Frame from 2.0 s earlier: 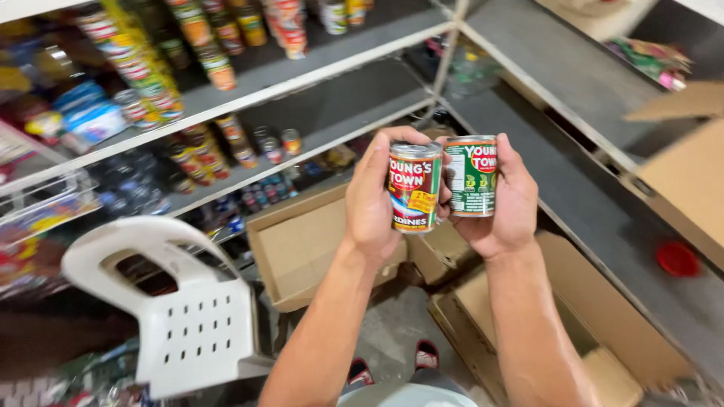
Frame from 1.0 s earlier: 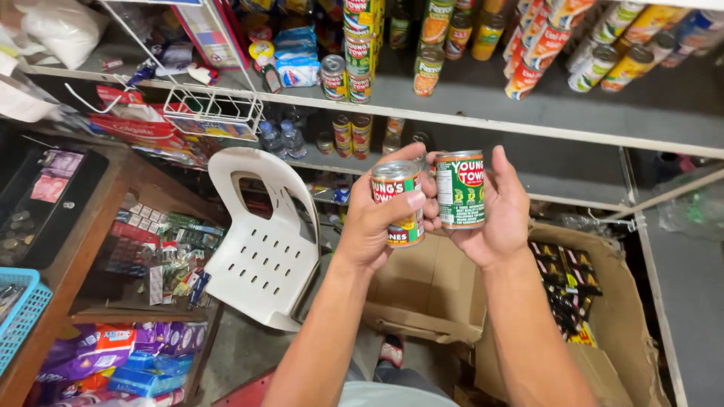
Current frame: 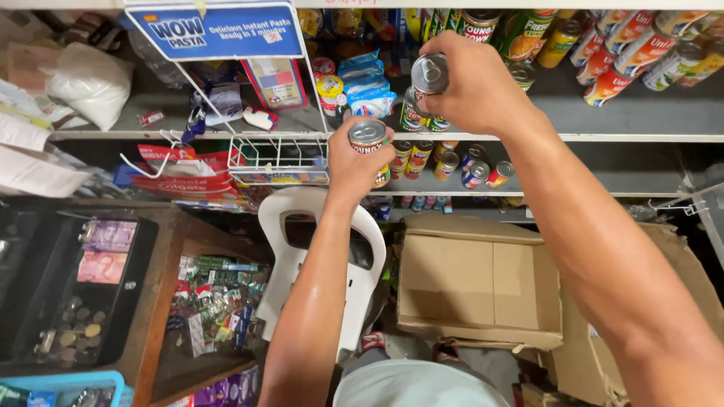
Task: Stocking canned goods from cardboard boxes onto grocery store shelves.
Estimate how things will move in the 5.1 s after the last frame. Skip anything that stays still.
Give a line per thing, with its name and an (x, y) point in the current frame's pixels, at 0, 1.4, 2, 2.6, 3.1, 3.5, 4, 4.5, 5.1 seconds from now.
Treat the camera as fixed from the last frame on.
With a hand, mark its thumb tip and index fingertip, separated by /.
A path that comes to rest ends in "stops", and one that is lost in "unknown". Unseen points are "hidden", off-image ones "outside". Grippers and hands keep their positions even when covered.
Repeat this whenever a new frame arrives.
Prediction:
red Young's Town sardine can: (370, 151) (392, 132) (393, 132) (388, 131) (391, 131) (395, 129) (391, 128) (397, 121) (404, 120)
left hand: (390, 147)/(383, 130) (407, 130)/(403, 111) (407, 130)/(404, 111) (404, 124)/(399, 102) (401, 125)/(402, 111) (409, 118)/(407, 104) (404, 118)/(398, 104) (389, 95)/(398, 91) (376, 78)/(404, 87)
right hand: (422, 104)/(428, 53) (421, 76)/(419, 69) (427, 81)/(421, 70) (447, 95)/(447, 79) (411, 129)/(425, 107) (417, 120)/(430, 102) (410, 121)/(425, 98) (389, 138)/(402, 106) (394, 135)/(416, 99)

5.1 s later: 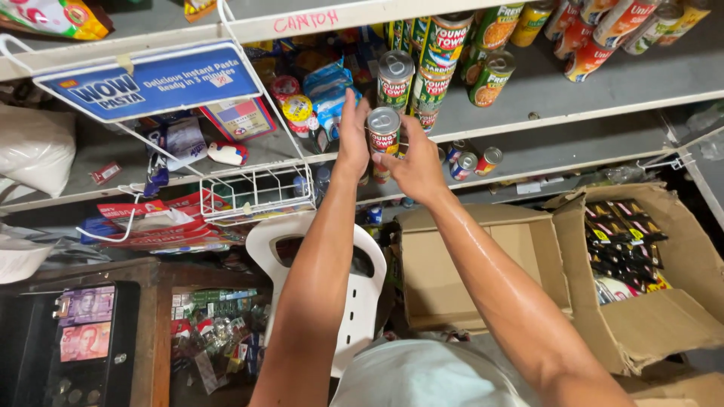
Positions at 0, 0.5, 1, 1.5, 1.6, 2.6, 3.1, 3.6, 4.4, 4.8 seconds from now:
red Young's Town sardine can: (384, 132) (384, 130) (384, 140) (389, 136) (389, 135) (353, 116) (353, 118) (354, 108) (352, 112) (351, 113)
bunch of blue packets: (330, 95) (330, 95) (322, 99) (314, 98) (312, 97) (297, 104) (300, 105) (300, 95) (289, 99) (296, 99)
left hand: (346, 94)/(377, 94) (343, 95)/(358, 92) (333, 90)/(360, 81) (328, 89)/(335, 77) (326, 89)/(333, 77) (308, 90)/(326, 77) (324, 93)/(332, 96) (372, 119)/(352, 100) (365, 125)/(357, 102) (370, 123)/(343, 99)
right hand: (377, 156)/(395, 114) (378, 155)/(395, 112) (377, 164)/(393, 122) (380, 159)/(396, 119) (381, 160)/(398, 121) (350, 138)/(361, 98) (363, 149)/(370, 120) (308, 140)/(274, 129) (312, 108)/(285, 98) (382, 135)/(366, 129)

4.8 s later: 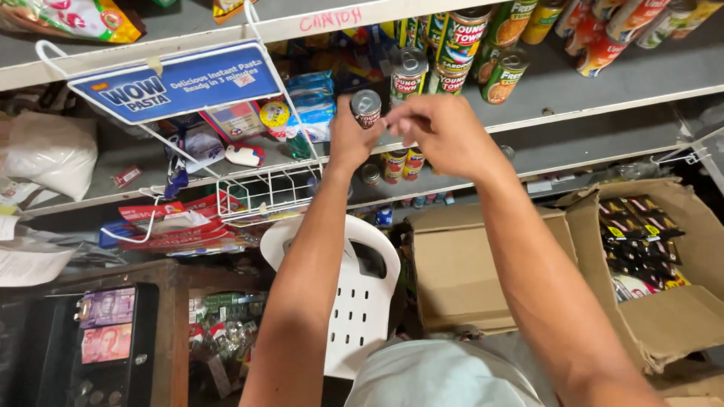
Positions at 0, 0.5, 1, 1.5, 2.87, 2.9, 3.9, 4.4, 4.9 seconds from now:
green Young's Town sardine can: (408, 77) (408, 77) (409, 72) (403, 61) (395, 46) stops
green Young's Town sardine can: (405, 109) (405, 109) (402, 112) (399, 105) (391, 84) stops
left hand: (384, 121)/(358, 98) (407, 94)/(379, 45) (415, 99)/(400, 51) (413, 85)/(389, 47) (403, 68)/(379, 18) (403, 67)/(380, 17) (401, 70)/(388, 18) (398, 68)/(384, 29) (399, 69)/(380, 46)
right hand: (402, 130)/(386, 124) (421, 143)/(419, 134) (397, 146)/(420, 111) (393, 137)/(417, 100) (394, 122)/(396, 83) (395, 122)/(396, 84) (396, 119)/(399, 89) (396, 120)/(397, 89) (395, 120)/(395, 93)

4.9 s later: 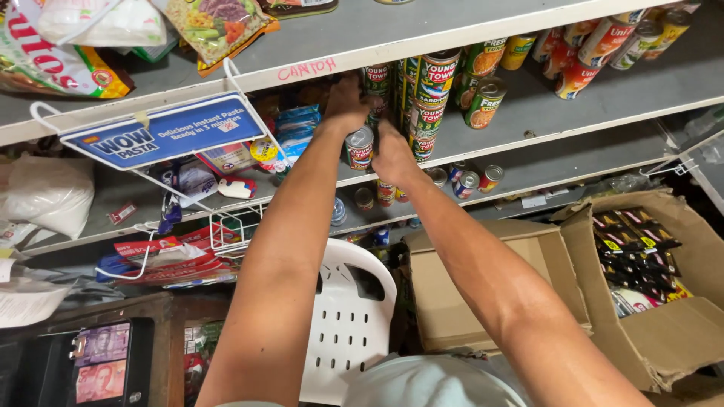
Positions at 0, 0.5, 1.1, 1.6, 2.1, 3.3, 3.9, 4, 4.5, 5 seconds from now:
green Young's Town sardine can: (376, 111) (377, 108) (377, 107) (377, 109) (366, 77) (375, 83) (371, 75) (369, 75) (373, 75) (375, 79)
left hand: (380, 103)/(361, 82) (389, 94)/(362, 50) (386, 94)/(365, 55) (387, 102)/(367, 65) (362, 54)/(346, 29) (376, 33)/(363, 5) (365, 32)/(356, 17) (363, 38)/(356, 22) (365, 50)/(360, 39) (378, 62)/(364, 44)
right hand: (379, 151)/(377, 125) (374, 161)/(386, 120) (375, 162)/(386, 120) stops

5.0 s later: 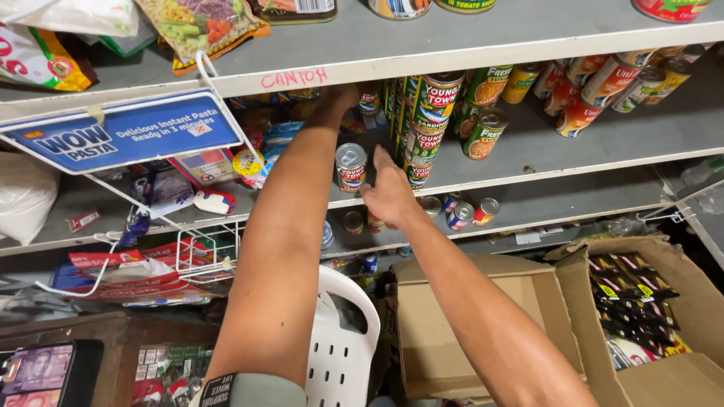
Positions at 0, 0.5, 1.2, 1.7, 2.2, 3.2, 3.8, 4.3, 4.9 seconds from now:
green Young's Town sardine can: (369, 101) (372, 112) (372, 105) (371, 103) (370, 104) (390, 114) stops
left hand: (374, 84)/(361, 65) (374, 84)/(366, 61) (378, 91)/(362, 57) (380, 92)/(362, 67) (380, 86)/(360, 50) (608, 335)/(587, 254) outside outside unknown
right hand: (366, 185)/(382, 146) (373, 152)/(375, 136) (376, 151)/(372, 148) (371, 149)/(372, 143) (379, 146)/(374, 162) (576, 250)/(526, 205) outside unknown

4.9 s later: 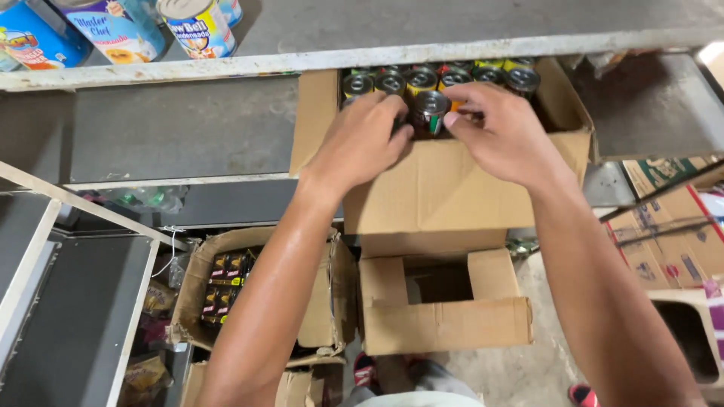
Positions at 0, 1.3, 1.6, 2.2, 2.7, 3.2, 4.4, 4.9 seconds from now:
red Young's Town sardine can: (393, 116) (390, 185) (270, 328) outside hidden outside outside outside
red Young's Town sardine can: (431, 115) (421, 163) (318, 259) outside hidden hidden hidden outside
left hand: (407, 126)/(398, 117) (348, 177)/(343, 138) (204, 335)/(224, 272) outside outside outside outside outside
right hand: (450, 118)/(448, 95) (427, 118)/(384, 123) (327, 196)/(271, 229) outside unknown

